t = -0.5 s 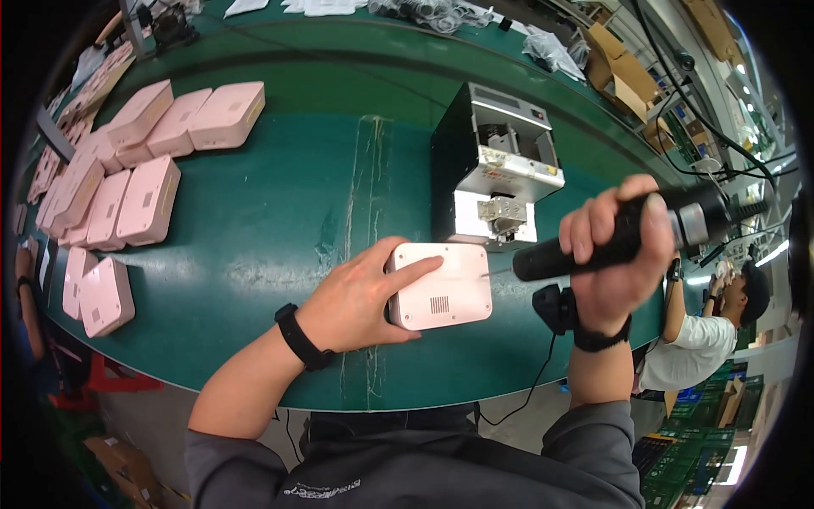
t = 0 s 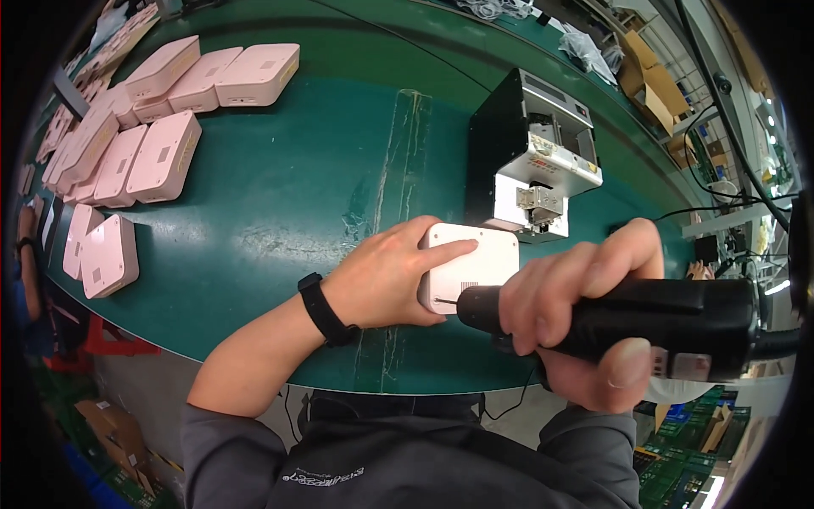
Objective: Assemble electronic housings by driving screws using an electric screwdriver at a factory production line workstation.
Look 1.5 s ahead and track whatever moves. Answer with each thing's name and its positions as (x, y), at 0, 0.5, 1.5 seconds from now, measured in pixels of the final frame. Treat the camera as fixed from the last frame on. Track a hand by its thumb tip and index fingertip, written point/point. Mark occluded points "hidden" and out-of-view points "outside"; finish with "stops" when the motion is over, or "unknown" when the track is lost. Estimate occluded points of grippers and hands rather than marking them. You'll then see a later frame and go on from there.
pink plastic housing: (469, 267) (469, 260) (415, 37)
black electric screwdriver: (617, 323) (617, 294) (597, 264)
left hand: (436, 309)/(475, 241) (444, 306)/(475, 237) (371, 125)/(389, 123)
right hand: (663, 352)/(615, 264) (633, 305)/(593, 237) (631, 243)/(616, 238)

